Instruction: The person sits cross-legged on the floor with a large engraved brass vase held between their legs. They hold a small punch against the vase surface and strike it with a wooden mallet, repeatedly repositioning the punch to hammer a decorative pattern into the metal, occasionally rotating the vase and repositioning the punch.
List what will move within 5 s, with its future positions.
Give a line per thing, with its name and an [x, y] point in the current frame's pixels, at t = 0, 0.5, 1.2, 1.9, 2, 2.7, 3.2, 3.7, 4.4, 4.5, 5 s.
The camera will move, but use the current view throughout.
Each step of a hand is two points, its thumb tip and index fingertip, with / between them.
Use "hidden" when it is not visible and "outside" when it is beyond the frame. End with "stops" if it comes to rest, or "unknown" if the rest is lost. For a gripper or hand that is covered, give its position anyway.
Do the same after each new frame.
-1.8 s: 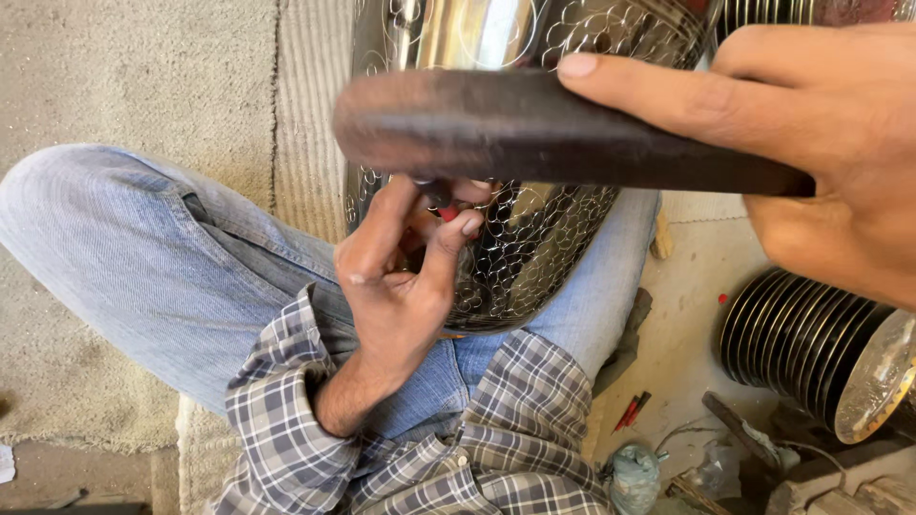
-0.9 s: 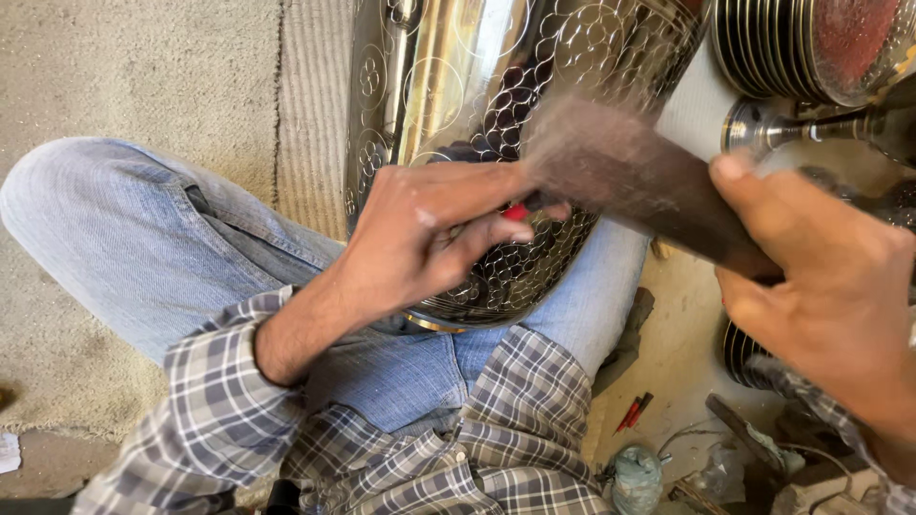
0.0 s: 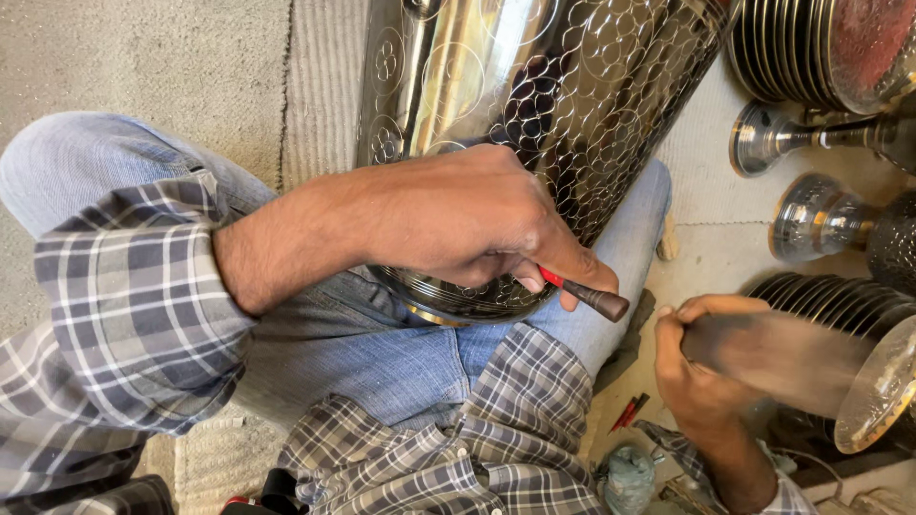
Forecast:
dark wooden mallet stick: [780, 358] [659, 167] [574, 127] [686, 178] [741, 166] [674, 325] [740, 227] [853, 201] [828, 336] [770, 320] [701, 266]
small metal punch with red grip: [570, 286] [499, 207] [449, 213] [517, 219] [533, 219] [570, 296] [554, 240] [538, 234] [568, 273] [567, 279] [519, 219]
left hand: [517, 284]/[540, 274] [501, 206]/[516, 172] [475, 221]/[442, 169] [523, 235]/[542, 193] [524, 236]/[553, 196] [546, 306]/[542, 286] [531, 248]/[589, 214] [536, 252]/[563, 197] [538, 271]/[602, 250] [526, 266]/[603, 256] [531, 242]/[558, 190]
right hand: [665, 308]/[703, 304] [719, 240]/[740, 136] [733, 142]/[601, 71] [770, 263]/[799, 160] [748, 267]/[793, 164] [673, 313]/[684, 320] [706, 283]/[779, 244] [736, 276]/[831, 201] [701, 315]/[732, 310] [707, 316]/[757, 309] [707, 295]/[793, 258]

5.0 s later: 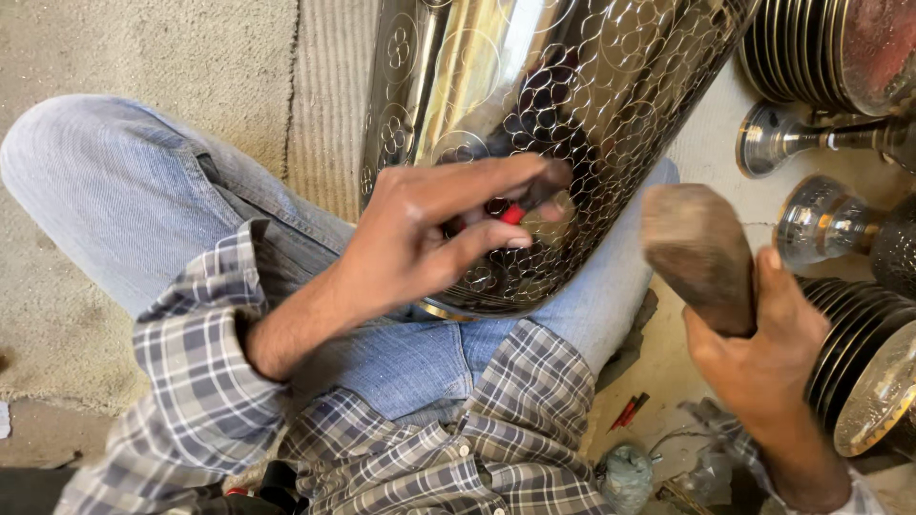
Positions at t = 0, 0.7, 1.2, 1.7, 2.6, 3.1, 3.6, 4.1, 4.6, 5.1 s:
dark wooden mallet stick: [701, 260] [618, 94] [528, 165] [688, 284] [664, 347] [664, 347] [664, 347] [664, 347] [719, 325] [788, 303]
small metal punch with red grip: [520, 207] [454, 219] [433, 247] [159, 5] outside outside [243, 4] [237, 45] [381, 211] [488, 168]
left hand: [531, 231]/[561, 178] [475, 224]/[458, 173] [456, 246]/[425, 221] [200, 1]/outside [253, 10]/outside [258, 3]/outside [267, 17]/outside [275, 57]/outside [411, 230]/[377, 166] [515, 187]/[483, 116]
right hand: [705, 290]/[793, 252] [729, 184]/[676, 61] [709, 175]/[549, 128] [651, 296]/[669, 270] [716, 323]/[724, 268] [769, 319]/[788, 250] [731, 334]/[746, 279] [668, 348]/[661, 297] [673, 329]/[689, 317] [681, 357]/[680, 293]

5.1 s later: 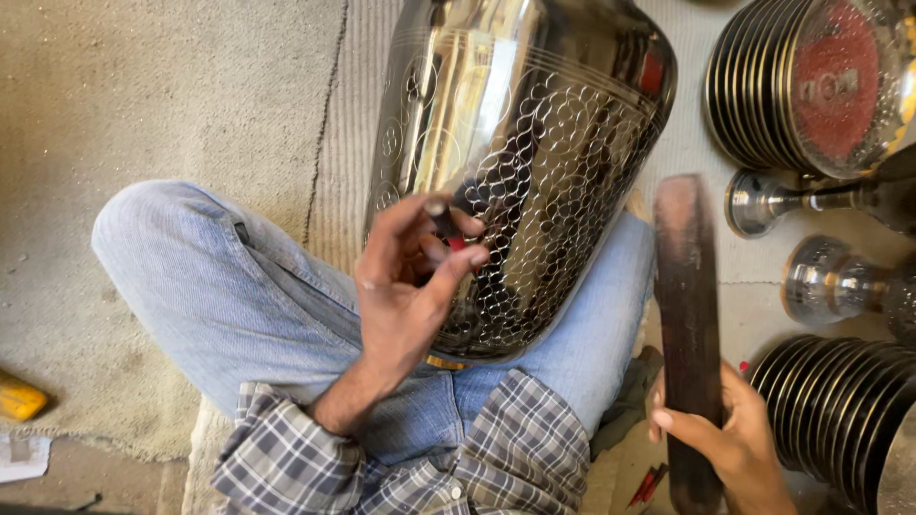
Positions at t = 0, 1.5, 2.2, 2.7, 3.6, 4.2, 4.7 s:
dark wooden mallet stick: [690, 343] [757, 225] [804, 212] [594, 190] [642, 167] [653, 172] [580, 209]
small metal punch with red grip: [452, 236] [518, 267] [499, 259] [478, 250] [519, 258] [519, 260] [495, 252]
left hand: [478, 251]/[445, 197] [519, 290]/[541, 236] [506, 277]/[517, 225] [498, 267]/[483, 208] [520, 280]/[533, 223] [523, 279]/[539, 221] [511, 262]/[500, 206]
right hand: [663, 413]/[660, 349] [739, 348]/[772, 253] [730, 298]/[741, 264] [729, 284]/[696, 178] [704, 298]/[733, 180] [716, 299]/[735, 182] [723, 267]/[697, 135]

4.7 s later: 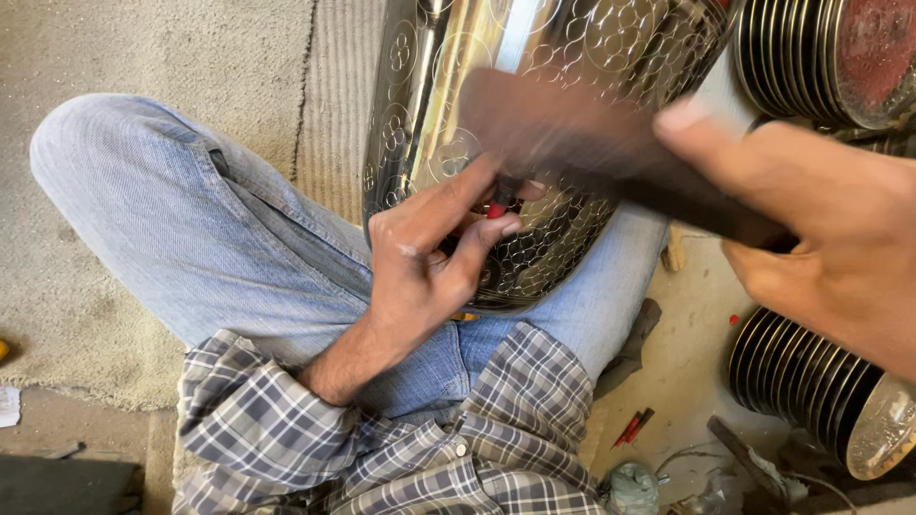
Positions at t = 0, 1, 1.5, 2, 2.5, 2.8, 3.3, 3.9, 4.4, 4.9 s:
dark wooden mallet stick: [630, 157] [647, 157] [695, 248] [691, 285] [855, 284] [642, 193] [578, 155] [622, 83] [685, 207] [659, 235]
small metal punch with red grip: [498, 205] [492, 207] [534, 231] [557, 263] [531, 228] [500, 215] [452, 224] [456, 223] [504, 230] [505, 237]
left hand: [513, 216]/[506, 154] [505, 222]/[489, 159] [525, 243]/[553, 203] [518, 251]/[591, 239] [511, 242]/[557, 196] [501, 220]/[516, 173] [471, 228]/[445, 187] [469, 228]/[444, 184] [503, 241]/[519, 195] [499, 251]/[524, 208]
right hand: [726, 227]/[722, 83] [768, 234]/[729, 119] [720, 291]/[797, 222] [681, 316]/[792, 281] [735, 293]/[804, 231] [728, 276]/[747, 168] [713, 199]/[629, 108] [760, 177]/[694, 59] [737, 286]/[774, 168] [716, 296]/[769, 204]

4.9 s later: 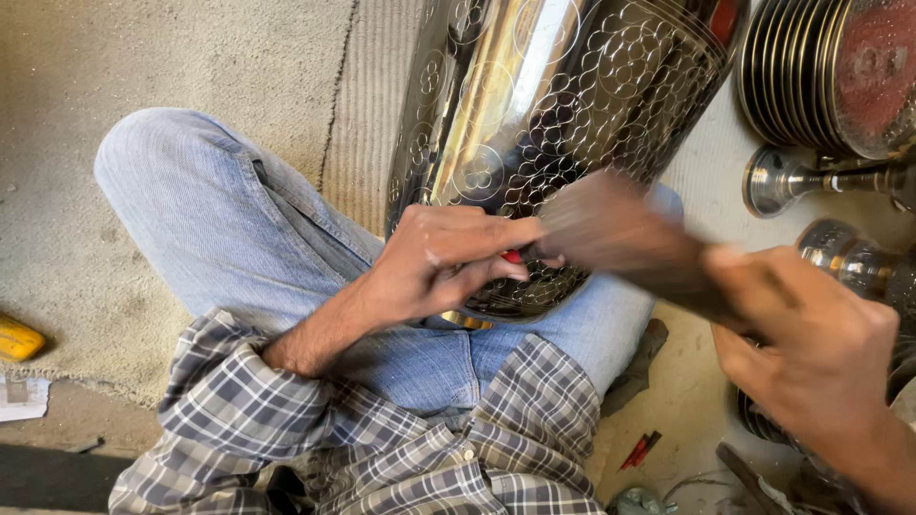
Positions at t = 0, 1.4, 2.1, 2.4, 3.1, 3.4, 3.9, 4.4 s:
dark wooden mallet stick: [658, 257] [632, 179] [575, 166] [572, 199] [650, 267] [688, 327] [607, 225] [552, 197]
small metal punch with red grip: [515, 256] [486, 228] [454, 230] [447, 233] [513, 260] [535, 288] [434, 225] [442, 241]
left hand: [509, 269]/[533, 229] [488, 244]/[503, 194] [467, 240]/[453, 194] [463, 239]/[442, 198] [508, 270]/[537, 246] [499, 265]/[560, 273] [459, 240]/[421, 192] [458, 245]/[433, 220]
right hand: [714, 317]/[757, 232] [687, 271]/[691, 157] [693, 232]/[618, 133] [717, 228]/[593, 176] [691, 313]/[728, 260] [663, 333]/[744, 310] [683, 274]/[660, 211] [696, 222]/[561, 176]

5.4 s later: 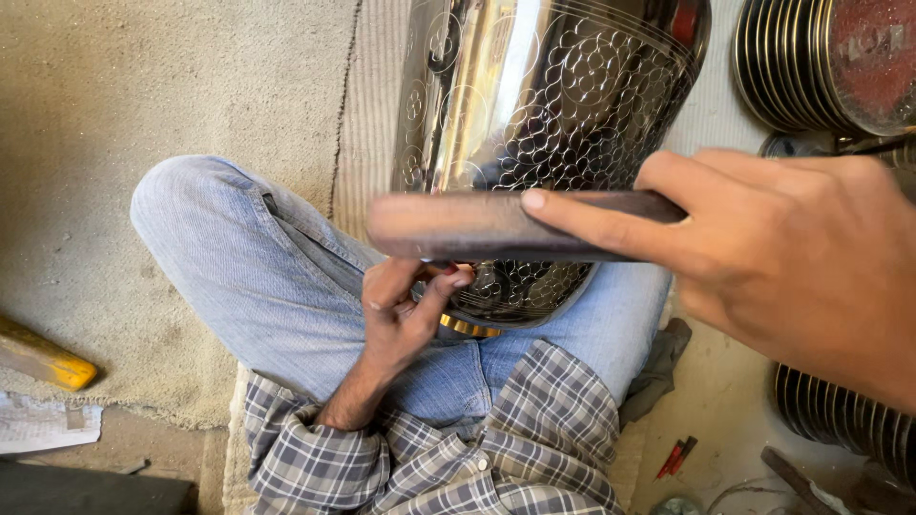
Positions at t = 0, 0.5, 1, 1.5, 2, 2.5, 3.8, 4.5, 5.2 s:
dark wooden mallet stick: [551, 229] [574, 226] [564, 218] [619, 278] [684, 354] [743, 380] [701, 334] [620, 317] [620, 323]
small metal punch with red grip: [452, 267] [439, 261] [450, 268] [493, 282] [517, 316] [515, 265] [515, 285] [516, 290] [516, 282]
left hand: [464, 270]/[456, 256] [455, 265]/[436, 233] [468, 276]/[461, 258] [492, 295]/[512, 267] [476, 291]/[545, 304] [508, 272]/[558, 252] [499, 281]/[548, 271] [499, 280]/[546, 277] [507, 276]/[550, 266]
right hand: [666, 233]/[549, 189] [671, 239]/[547, 195] [675, 261]/[602, 167] [689, 336]/[678, 270] [660, 368]/[704, 341] [637, 370]/[673, 345] [651, 363]/[703, 335] [657, 362]/[699, 334] [649, 364]/[685, 335]

